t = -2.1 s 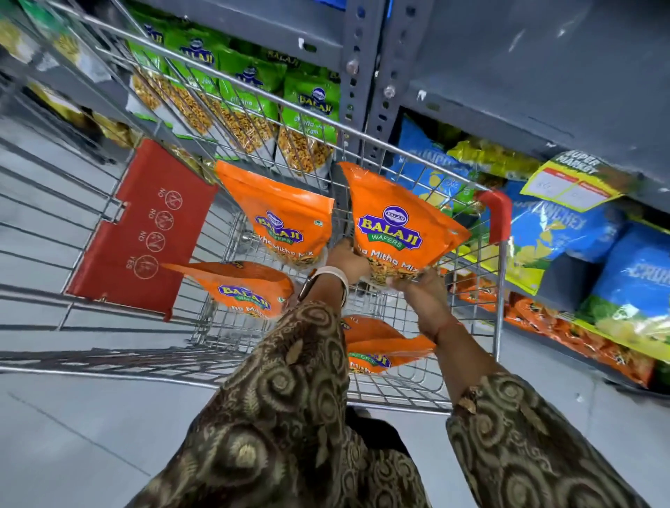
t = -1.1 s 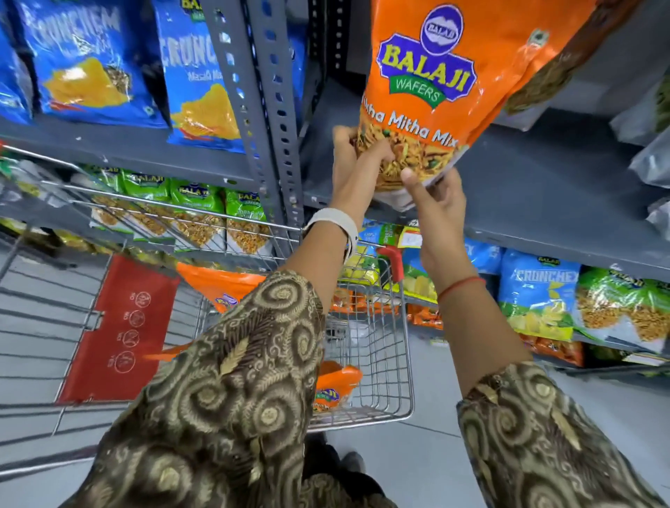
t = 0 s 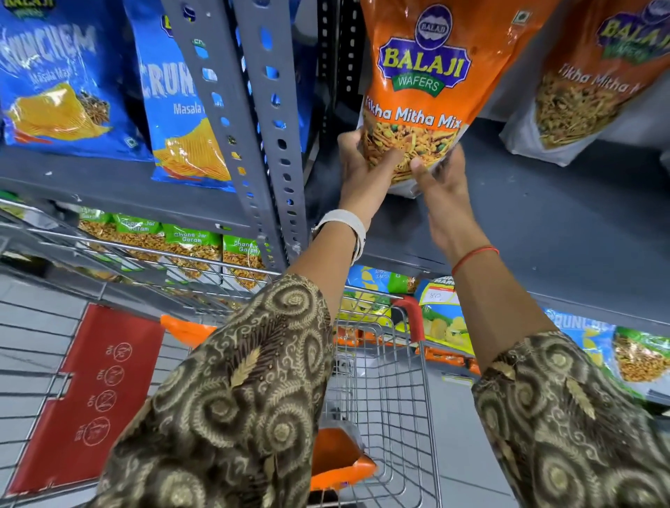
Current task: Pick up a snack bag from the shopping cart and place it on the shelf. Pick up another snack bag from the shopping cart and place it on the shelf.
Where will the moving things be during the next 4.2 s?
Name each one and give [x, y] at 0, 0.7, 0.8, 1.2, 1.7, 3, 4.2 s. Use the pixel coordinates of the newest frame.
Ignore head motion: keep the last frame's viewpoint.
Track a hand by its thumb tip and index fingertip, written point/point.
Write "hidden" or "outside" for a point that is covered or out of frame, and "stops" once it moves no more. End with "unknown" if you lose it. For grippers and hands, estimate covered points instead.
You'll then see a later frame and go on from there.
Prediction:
orange Balaji snack bag: [424, 79] [411, 89] stops
orange Balaji snack bag: [188, 331] [188, 331] [221, 345] [240, 340] [245, 336] [609, 164] outside
left hand: [401, 157]/[367, 136] [196, 344]/[194, 335] [190, 359]/[178, 365] [223, 358]/[219, 357] [238, 377]/[236, 367] [513, 239]/[514, 219] [554, 179]/[526, 156]
right hand: [410, 165]/[440, 143] [322, 306]/[316, 314] [311, 323]/[306, 329] [273, 393]/[274, 349] [259, 389]/[263, 358] [526, 270]/[555, 237] [615, 192]/outside

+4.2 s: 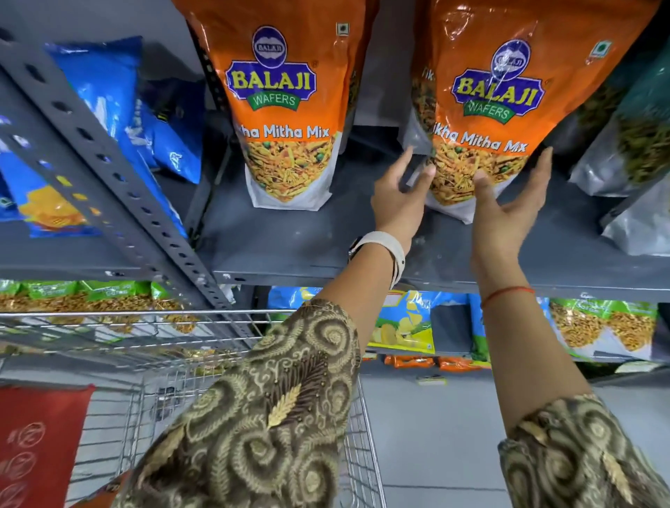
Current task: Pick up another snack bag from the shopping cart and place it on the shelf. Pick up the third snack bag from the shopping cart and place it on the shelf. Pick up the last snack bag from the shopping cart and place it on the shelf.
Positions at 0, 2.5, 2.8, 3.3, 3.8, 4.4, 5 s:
orange Balaji snack bag: [500, 103] hidden [475, 175] stops
orange Balaji snack bag: hidden [190, 397] [227, 330] [361, 170] [410, 135] [412, 134] [395, 175]
left hand: [427, 170]/[405, 153] [134, 461]/[147, 439] [146, 401]/[149, 377] [275, 249]/[284, 231] [338, 183]/[336, 170] [298, 225]/[292, 205] [201, 466]/[212, 453]
right hand: [478, 173]/[538, 156] [167, 464]/[173, 423] [190, 408]/[209, 363] [333, 254]/[357, 215] [386, 186]/[413, 165] [393, 215]/[437, 196] [300, 423]/[283, 399]

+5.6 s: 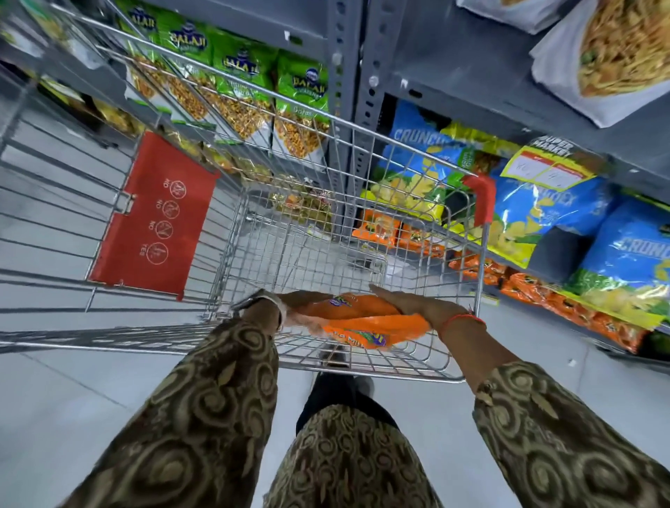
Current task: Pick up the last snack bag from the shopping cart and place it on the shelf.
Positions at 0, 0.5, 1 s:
orange Balaji snack bag: [364, 288] [364, 256] [461, 182]

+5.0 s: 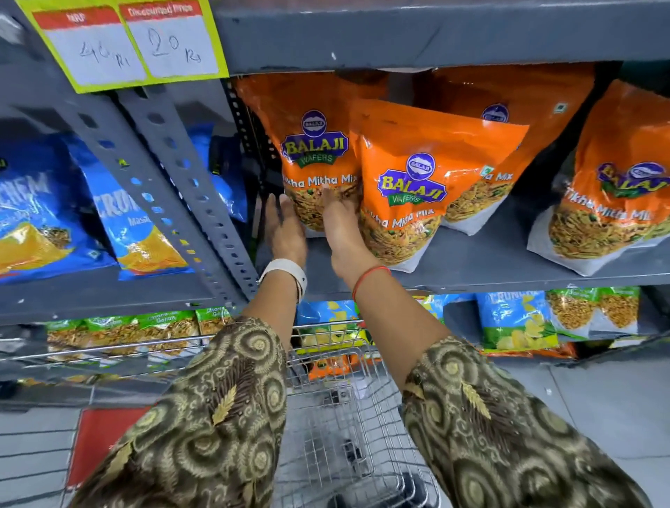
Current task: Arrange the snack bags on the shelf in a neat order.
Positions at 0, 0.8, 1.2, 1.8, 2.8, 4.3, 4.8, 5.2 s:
orange Balaji snack bag: [312, 152] [323, 150] [321, 152] [322, 96] stops
orange Balaji snack bag: [502, 120] [502, 120] [502, 120] [502, 120] [502, 120] [502, 120] [491, 146] [480, 143]
orange Balaji snack bag: [417, 183] [417, 183] [417, 183] [414, 178] [379, 186] [323, 198] stops
left hand: [285, 197]/[275, 194] [303, 197]/[303, 194] [302, 203]/[299, 201] [352, 196]/[356, 194] [332, 227]/[338, 220] [392, 255]/[415, 260] [441, 203]/[428, 195] [434, 193]/[422, 189]
right hand: [324, 187]/[333, 186] [324, 173]/[332, 189] [322, 186]/[351, 186] [420, 216]/[434, 198] [401, 224]/[401, 219] [429, 223]/[443, 212] [492, 204]/[506, 198] [490, 196]/[506, 192]

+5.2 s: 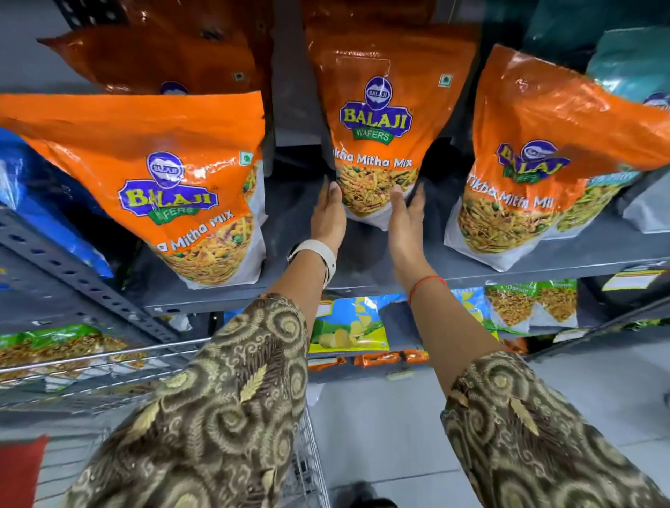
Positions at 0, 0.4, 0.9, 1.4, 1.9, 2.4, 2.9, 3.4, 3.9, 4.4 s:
orange Balaji snack bag: [536, 162] [536, 162] [536, 162] [536, 162] [536, 162] [519, 157] [515, 156] [411, 155] [373, 169] [372, 169]
left hand: [336, 183]/[330, 181] [338, 176]/[337, 176] [345, 183]/[338, 177] [353, 175]/[333, 160] [444, 185]/[431, 163] [468, 196]/[460, 194] [455, 199]/[449, 196] [366, 211]/[369, 198] [342, 228]/[342, 212] [344, 230]/[345, 215]
right hand: [393, 186]/[417, 182] [390, 174]/[398, 168] [394, 178]/[399, 170] [395, 181]/[419, 171] [486, 216]/[513, 196] [534, 226]/[553, 223] [523, 228]/[540, 222] [430, 220]/[441, 208] [400, 227]/[407, 211] [401, 228]/[413, 211]

